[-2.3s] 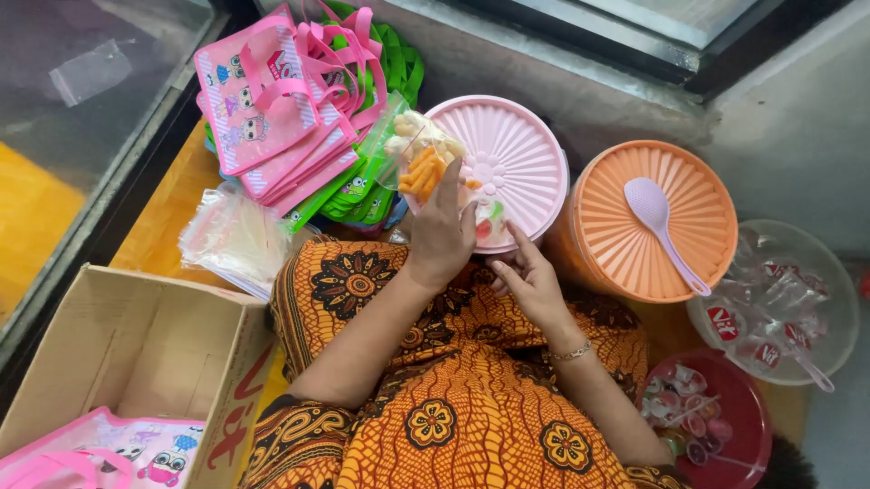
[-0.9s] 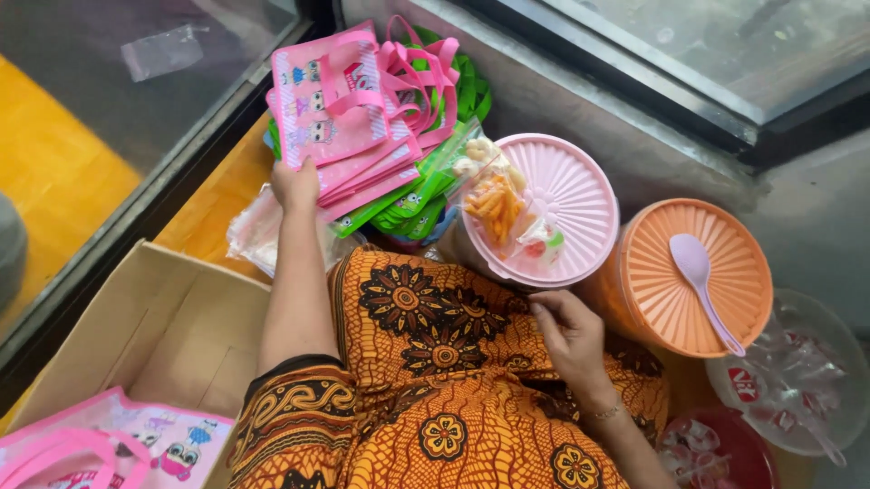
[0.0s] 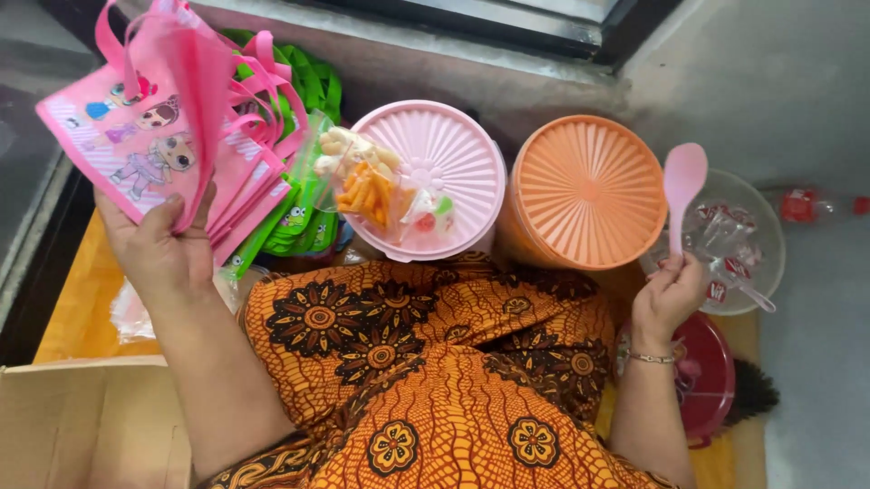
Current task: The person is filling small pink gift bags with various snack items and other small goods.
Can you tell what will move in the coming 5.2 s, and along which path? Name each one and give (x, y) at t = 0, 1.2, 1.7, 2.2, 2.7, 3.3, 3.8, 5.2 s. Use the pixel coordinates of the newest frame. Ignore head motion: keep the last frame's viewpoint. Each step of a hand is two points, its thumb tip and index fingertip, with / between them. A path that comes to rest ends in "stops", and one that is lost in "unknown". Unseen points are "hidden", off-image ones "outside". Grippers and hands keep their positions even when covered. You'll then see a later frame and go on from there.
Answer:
pink LOL gift bag: (143, 122) (542, 204) (547, 204) (550, 206) (546, 216) (591, 205) (598, 202) (576, 197)
lilac plastic spoon: (680, 204) (696, 266) (677, 302) (681, 300) (699, 302) stops
dark feather duster: (748, 391) (748, 391) (748, 391) (748, 391) (748, 391) (748, 391) (748, 391) (666, 265)
left hand: (176, 207)/(111, 157) (536, 261)/(528, 245) (537, 278)/(539, 257) (529, 264)/(528, 255) (541, 282)/(538, 273) (511, 250)/(494, 223) (522, 236)/(517, 230) (585, 78)/(562, 66)
right hand: (677, 260)/(669, 256) (683, 315)/(688, 299) (695, 327)/(695, 321) (687, 306)/(706, 309) (584, 284)/(578, 290) (702, 293)/(717, 280) outside (674, 366)/(684, 352)

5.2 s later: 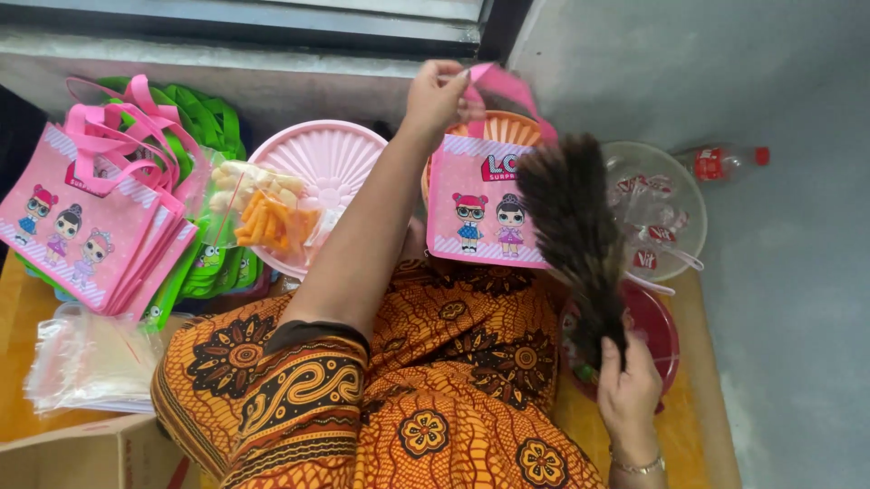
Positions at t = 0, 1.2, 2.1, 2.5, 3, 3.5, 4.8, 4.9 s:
pink LOL gift bag: (487, 201) (504, 213) (513, 209) (509, 220) (567, 115) (444, 173) (460, 194) (461, 195)
dark feather duster: (582, 251) (588, 208) (531, 258) (618, 252) (712, 233) (499, 245) (574, 192) (470, 221)
left hand: (469, 85)/(447, 77) (454, 237)/(451, 204) (454, 237)/(445, 210) (472, 263)/(485, 233) (476, 176)/(488, 183) (420, 256)/(410, 232) (439, 273)/(436, 261) (443, 277)/(442, 265)
right hand: (609, 348)/(616, 331) (615, 271)/(615, 249) (584, 320)/(582, 297) (650, 343)/(659, 321) (690, 357)/(711, 330) (575, 290)/(564, 268) (588, 268)/(583, 241) (530, 298)/(515, 268)

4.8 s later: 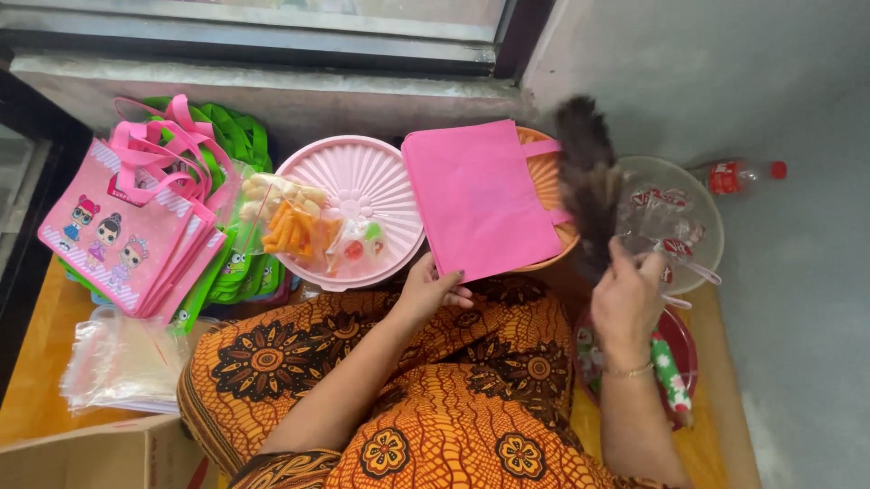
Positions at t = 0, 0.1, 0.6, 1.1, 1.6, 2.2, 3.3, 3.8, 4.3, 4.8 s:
pink LOL gift bag: (480, 198) (481, 199) (476, 202) (481, 206) (483, 202) (480, 205) (475, 217) (474, 204) (475, 201) (476, 195)
dark feather duster: (593, 197) (490, 224) (558, 205) (597, 183) (579, 196) (573, 175) (530, 186) (603, 188) (616, 199) (581, 185)
left hand: (459, 275)/(456, 264) (462, 279)/(462, 268) (457, 266)/(458, 256) (451, 265)/(453, 257) (453, 266)/(454, 252) (444, 263)/(446, 246) (452, 262)/(442, 237) (534, 268)/(529, 245) (543, 266)/(533, 247) (511, 236)/(512, 231)
right hand: (606, 271)/(601, 245) (548, 300)/(534, 270) (591, 297)/(582, 263) (619, 254)/(616, 232) (611, 272)/(604, 248) (606, 248)/(601, 228) (576, 248)/(568, 230) (586, 268)/(601, 259) (584, 275)/(585, 274) (549, 266)/(558, 263)

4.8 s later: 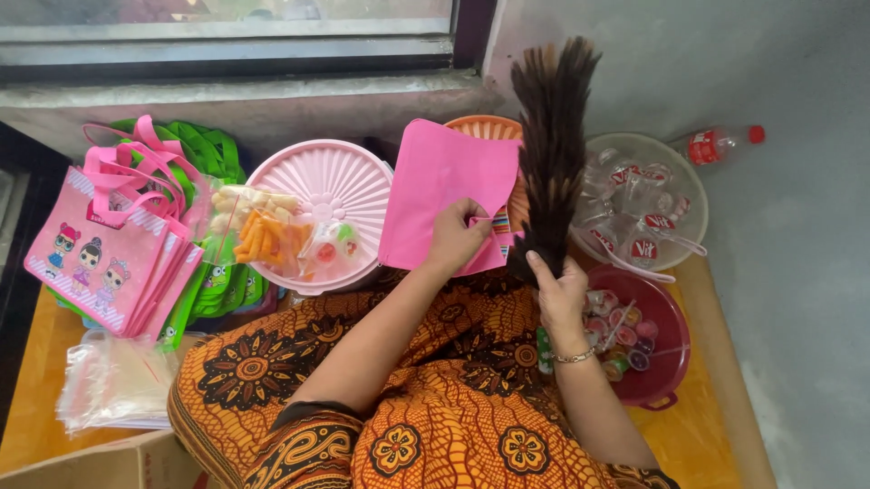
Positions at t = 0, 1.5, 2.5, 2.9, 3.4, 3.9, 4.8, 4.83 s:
pink LOL gift bag: (449, 190) (460, 201) (437, 217) (495, 226) (490, 242) (469, 238) (493, 186) (494, 181)
dark feather duster: (551, 170) (584, 150) (508, 149) (736, 154) (646, 161) (559, 243) (614, 284) (601, 289)
left hand: (488, 228)/(489, 222) (467, 242)/(484, 248) (469, 256)/(471, 242) (474, 267)/(462, 233) (432, 195)/(411, 191) (494, 273)/(494, 268) (479, 194)/(468, 197) (481, 189)/(468, 189)
right hand: (527, 254)/(536, 250) (516, 237)/(522, 231) (513, 236)/(517, 229) (656, 230)/(629, 212) (603, 244)/(611, 235) (578, 313)/(582, 301) (656, 389)/(656, 363) (652, 396)/(647, 371)

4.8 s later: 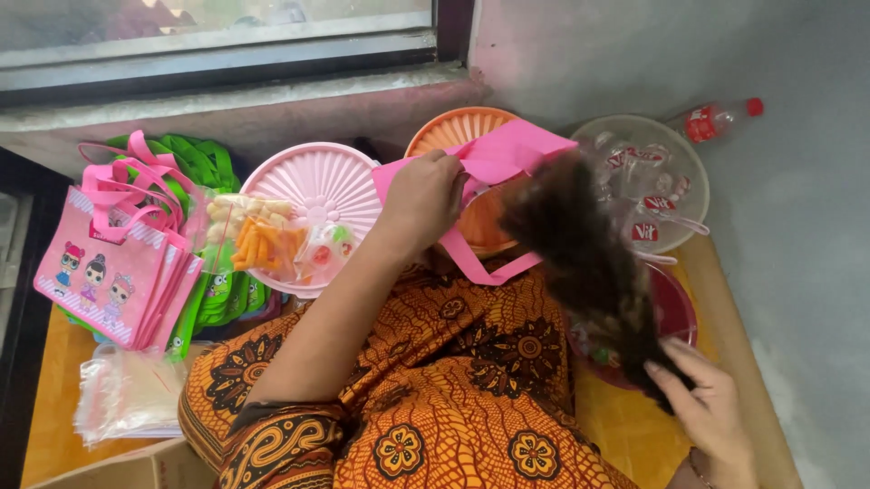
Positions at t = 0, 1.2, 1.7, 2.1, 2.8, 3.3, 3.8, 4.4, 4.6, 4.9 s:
pink LOL gift bag: (478, 170) (472, 189) (467, 234) (446, 146) (442, 217) (450, 208) (454, 186) (444, 190) (439, 195) (439, 163)
dark feather duster: (595, 272) (712, 181) (474, 135) (656, 192) (449, 119) (503, 152) (582, 232) (568, 195) (557, 202) (527, 254)
left hand: (465, 179)/(453, 180) (475, 210)/(473, 212) (464, 209)/(460, 215) (420, 164)/(426, 161) (438, 196)/(445, 188) (413, 172)/(420, 179) (426, 151)/(429, 148) (416, 164)/(421, 158) (409, 160)/(411, 154) (451, 165)/(453, 157)
right hand: (653, 375)/(646, 351) (588, 299)/(597, 277) (509, 241)/(515, 224) (633, 269)/(641, 272) (490, 207)/(495, 187) (546, 249)/(535, 230) (638, 313)/(634, 290) (546, 344)/(543, 322) (616, 356)/(608, 347) (603, 363)/(606, 381)

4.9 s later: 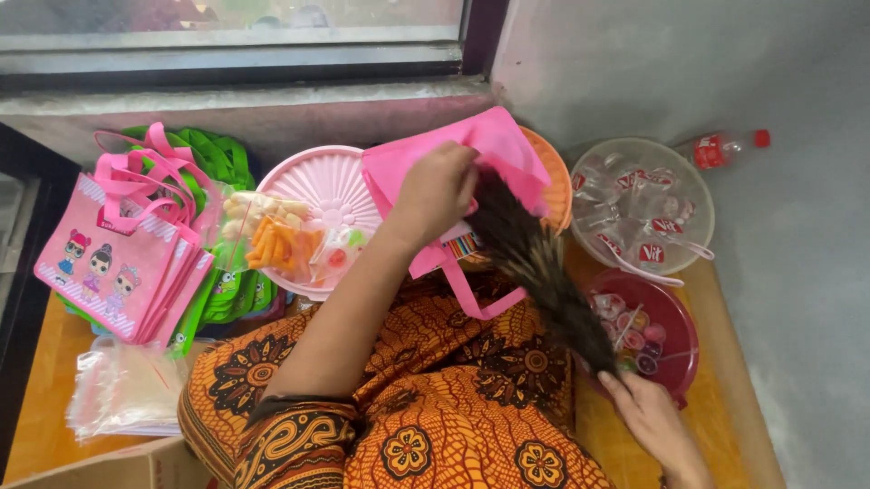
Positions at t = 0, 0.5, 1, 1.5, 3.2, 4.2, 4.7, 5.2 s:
pink LOL gift bag: (462, 170) (550, 164) (582, 174) (455, 242) (501, 229) (509, 213) (497, 237) (504, 221)
dark feather duster: (537, 265) (552, 345) (553, 342) (554, 338) (576, 335) (575, 326) (574, 322) (557, 320)
left hand: (474, 173)/(476, 165) (572, 312)/(572, 298) (523, 391)/(478, 340) (485, 161)/(503, 109) (397, 193)/(447, 184) (408, 243)/(425, 191) (422, 201)/(434, 142) (401, 199)/(429, 216)
right hand: (608, 378)/(609, 396) (555, 334)/(547, 349) (565, 329)/(562, 338) (560, 339)/(553, 326) (560, 329)/(566, 350) (569, 328)/(573, 322) (584, 324)/(597, 307) (585, 327)/(590, 317)

